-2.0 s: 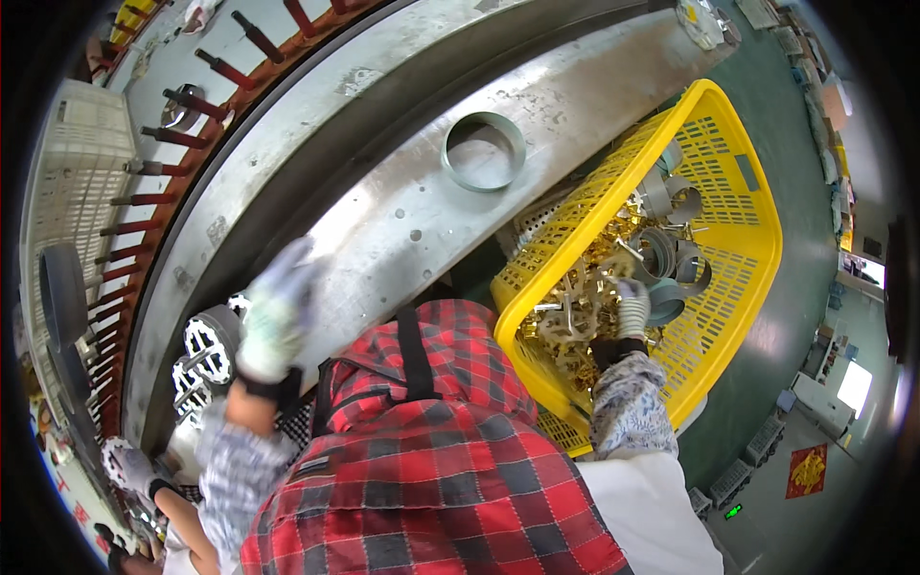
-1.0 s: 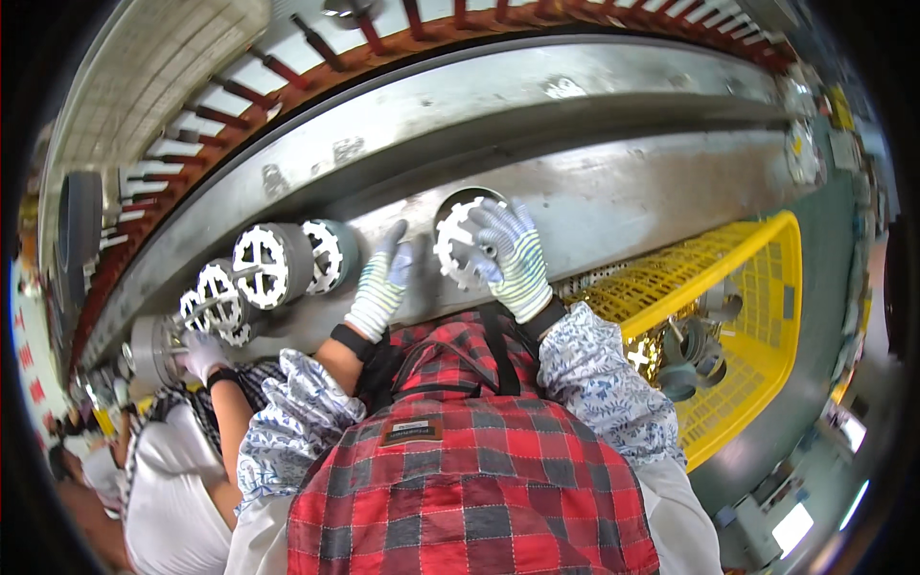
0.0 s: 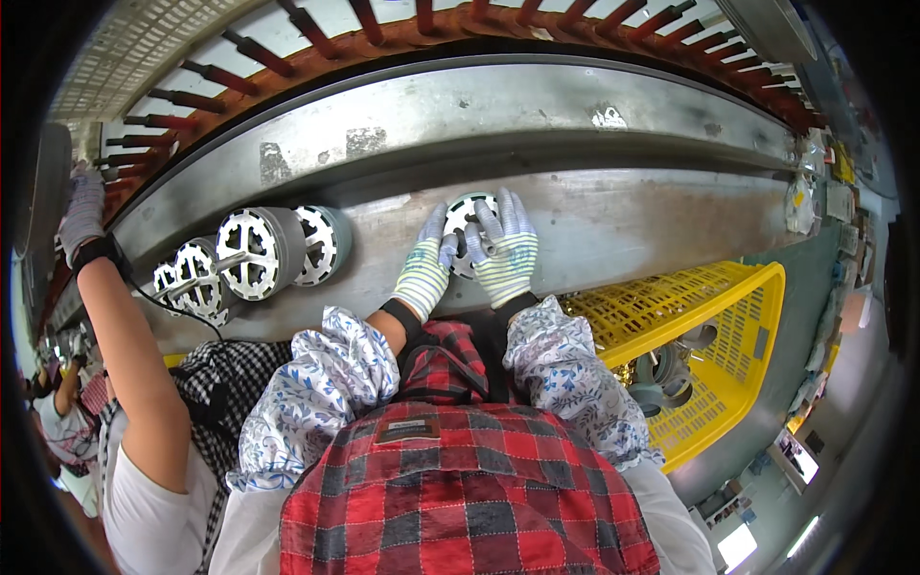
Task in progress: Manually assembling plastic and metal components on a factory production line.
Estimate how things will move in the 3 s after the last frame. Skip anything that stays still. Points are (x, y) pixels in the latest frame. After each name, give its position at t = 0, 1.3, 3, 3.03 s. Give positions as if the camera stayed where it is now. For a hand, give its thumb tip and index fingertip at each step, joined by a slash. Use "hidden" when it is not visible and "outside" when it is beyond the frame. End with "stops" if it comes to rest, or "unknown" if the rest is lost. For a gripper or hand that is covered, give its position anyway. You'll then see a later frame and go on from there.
grey-green plastic ring: (473, 227) (181, 277) (213, 280) (213, 280)
notched metal disc with stem: (471, 236) (158, 284) (190, 287) (190, 287)
left hand: (448, 237)/(441, 205) (133, 307)/(114, 300) (276, 341)/(269, 320) (308, 331)/(305, 307)
right hand: (472, 229)/(479, 203) (418, 305)/(421, 279) (749, 337)/(746, 330) (763, 344)/(756, 333)

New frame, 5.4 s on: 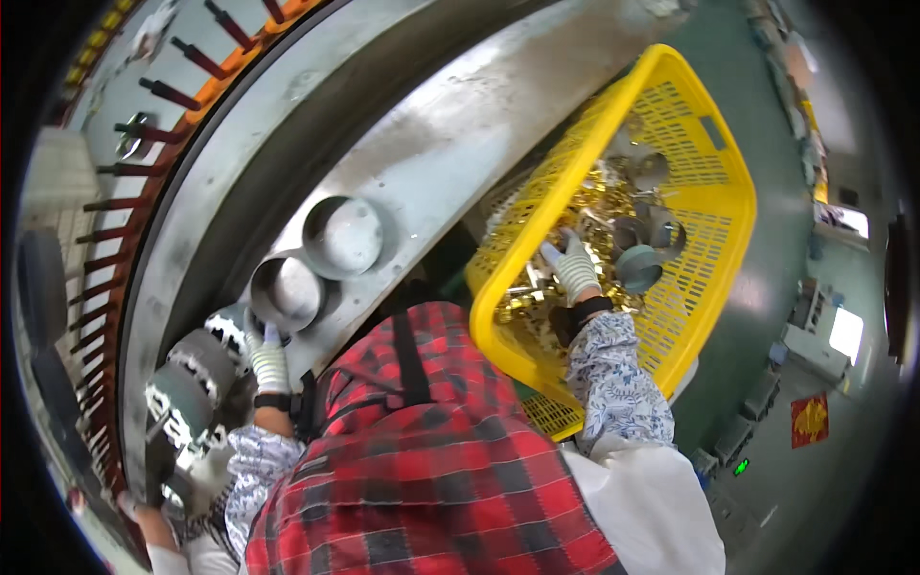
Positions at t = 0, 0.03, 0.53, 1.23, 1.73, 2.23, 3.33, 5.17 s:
grey-green plastic ring: (342, 237) (342, 237) (342, 237) (344, 230) (349, 228) (345, 228) (344, 221) (70, 255)
grey plastic ring: (286, 292) (289, 291) (305, 282) stops
notched metal disc with stem: (543, 273) (544, 275) (474, 223) (352, 236) (357, 235) (356, 235) (357, 216) hidden
left hand: (272, 321)/(251, 303) (271, 322)/(250, 305) (341, 287)/(330, 254) (337, 251)/(316, 223) (332, 258)/(319, 220) (336, 252)/(321, 222) (372, 229)/(372, 211) (184, 231)/(178, 219)
right hand: (547, 240)/(561, 231) (548, 242)/(560, 234) (487, 193)/(487, 177) (361, 200)/(360, 191) (363, 196)/(364, 189) (361, 195)/(357, 186) (396, 195)/(391, 180) (608, 231)/(613, 226)

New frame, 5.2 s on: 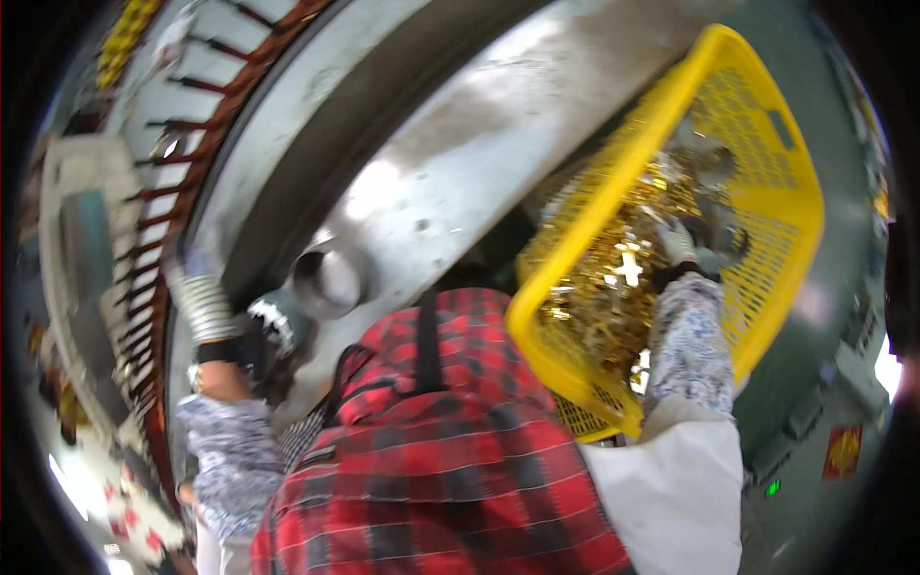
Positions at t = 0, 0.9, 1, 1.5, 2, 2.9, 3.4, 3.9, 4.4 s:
grey plastic ring: (328, 279) (328, 279) (351, 240) (343, 242) (343, 241) (340, 260) (345, 248) (358, 251) (356, 252)
notched metal disc with stem: (661, 226) (339, 259) (333, 257) (343, 246) (348, 244) (340, 246) (367, 269) (369, 249) (369, 251)
left hand: (190, 261)/(182, 249) (313, 269)/(317, 258) (321, 271)/(319, 257) (340, 263)/(317, 240) (337, 257)/(327, 242) (330, 252)/(330, 234) (353, 269)/(351, 247) (350, 262)/(340, 241) (350, 263)/(340, 240)
right hand: (655, 217)/(661, 210) (343, 262)/(339, 247) (332, 263)/(330, 250) (330, 255)/(326, 244) (338, 240)/(327, 229) (350, 262)/(327, 253) (358, 277)/(336, 245) (357, 243)/(346, 216) (360, 245)/(350, 220)

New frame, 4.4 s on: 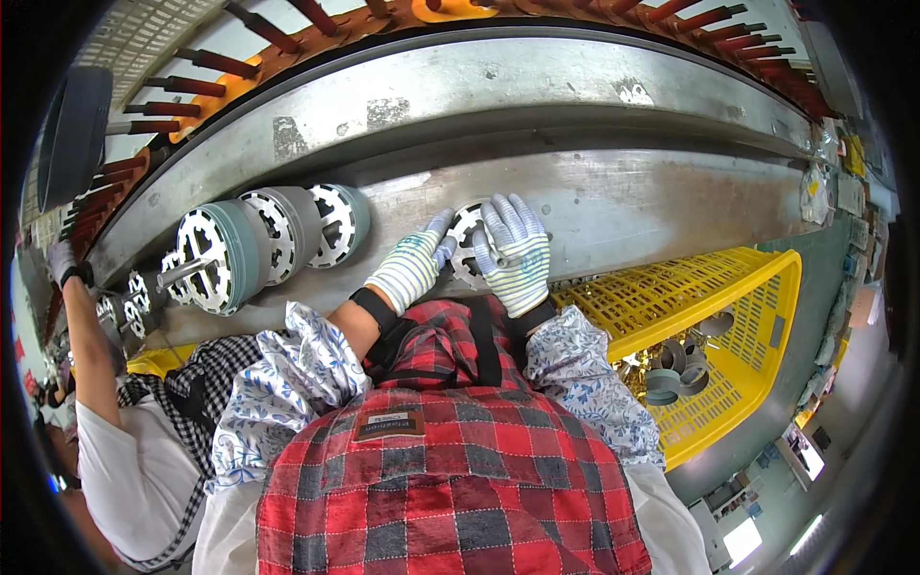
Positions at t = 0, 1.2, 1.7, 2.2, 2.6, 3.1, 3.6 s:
grey plastic ring: (480, 241) (477, 240) (462, 398) (408, 271) (91, 126) (111, 118) (73, 158)
notched metal disc with stem: (479, 244) (476, 238) (465, 375) (407, 254) (95, 130) (107, 124) hidden
left hand: (450, 241)/(447, 211) (449, 239)/(449, 208) (405, 350)/(437, 291) (338, 293)/(344, 266) (157, 103)/(153, 84) (165, 150)/(165, 142) (120, 163)/(119, 154)
right hand: (480, 234)/(487, 205) (485, 228)/(489, 203) (465, 294)/(439, 262) (417, 304)/(405, 265) (675, 289)/(628, 277) (685, 343)/(648, 316) (685, 365)/(656, 343)

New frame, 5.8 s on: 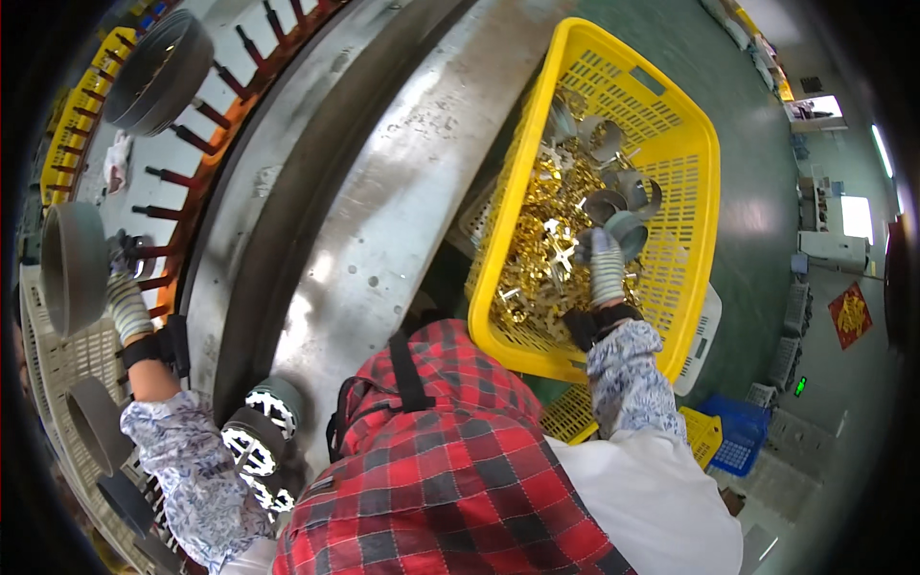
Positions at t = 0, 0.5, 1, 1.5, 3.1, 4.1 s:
grey-green plastic ring: (75, 267) (82, 316) (83, 359) hidden hidden hidden
grey plastic ring: hidden (623, 337) (629, 349) (531, 238) (363, 227) (365, 234)
left hand: (109, 268)/(106, 254) (121, 287)/(121, 293) (165, 339)/(152, 332) (504, 282)/(479, 216) (356, 277)/(339, 274) (366, 260)/(340, 249)
right hand: (587, 226)/(575, 232) (643, 296)/(648, 304) (648, 339)/(659, 334) (571, 218)/(568, 209) (380, 235)/(377, 220) (361, 235)/(366, 222)

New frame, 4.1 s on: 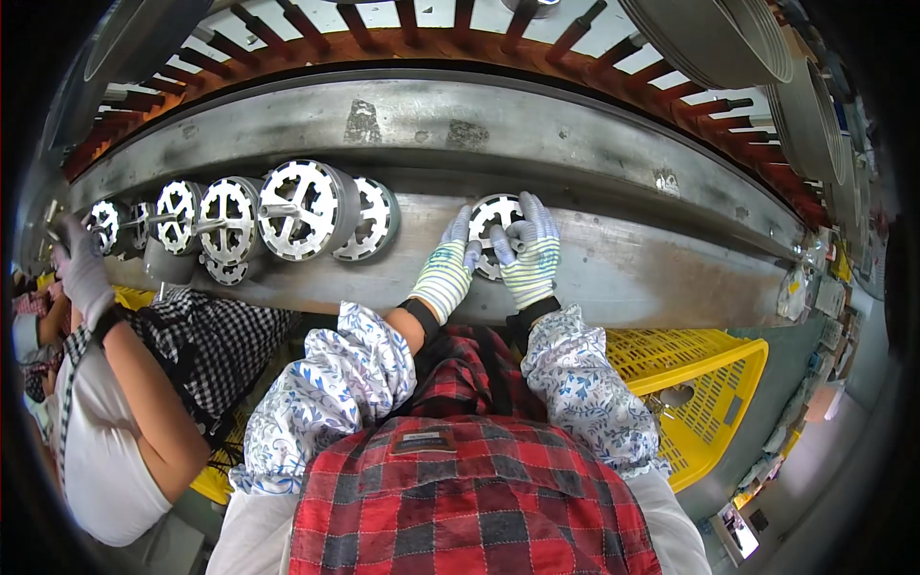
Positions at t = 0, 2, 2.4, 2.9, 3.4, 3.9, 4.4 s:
grey plastic ring: (499, 234) (478, 227) (447, 201) (447, 201) (447, 201) (447, 201) hidden
notched metal disc with stem: (499, 237) (483, 227) (434, 197) (434, 197) (434, 197) hidden hidden
grey-green plastic ring: (607, 445) (607, 445) (607, 445) (607, 445) (621, 440) (599, 436) (648, 515)
grey plastic ring: (622, 419) (622, 419) (622, 419) (622, 419) (644, 429) (642, 427) (630, 460)
left hand: (471, 245)/(465, 207) (361, 388)/(369, 364) (350, 397)/(362, 378) (420, 430)/(429, 413) (503, 483)/(508, 468) (512, 482)/(519, 469) (580, 481)/(593, 445)
right hand: (496, 231)/(513, 228) (483, 237)/(496, 215) (466, 289)/(477, 254) (637, 467)/(647, 466) (634, 430)/(637, 422) (617, 436)/(628, 429) (649, 499)/(638, 476)

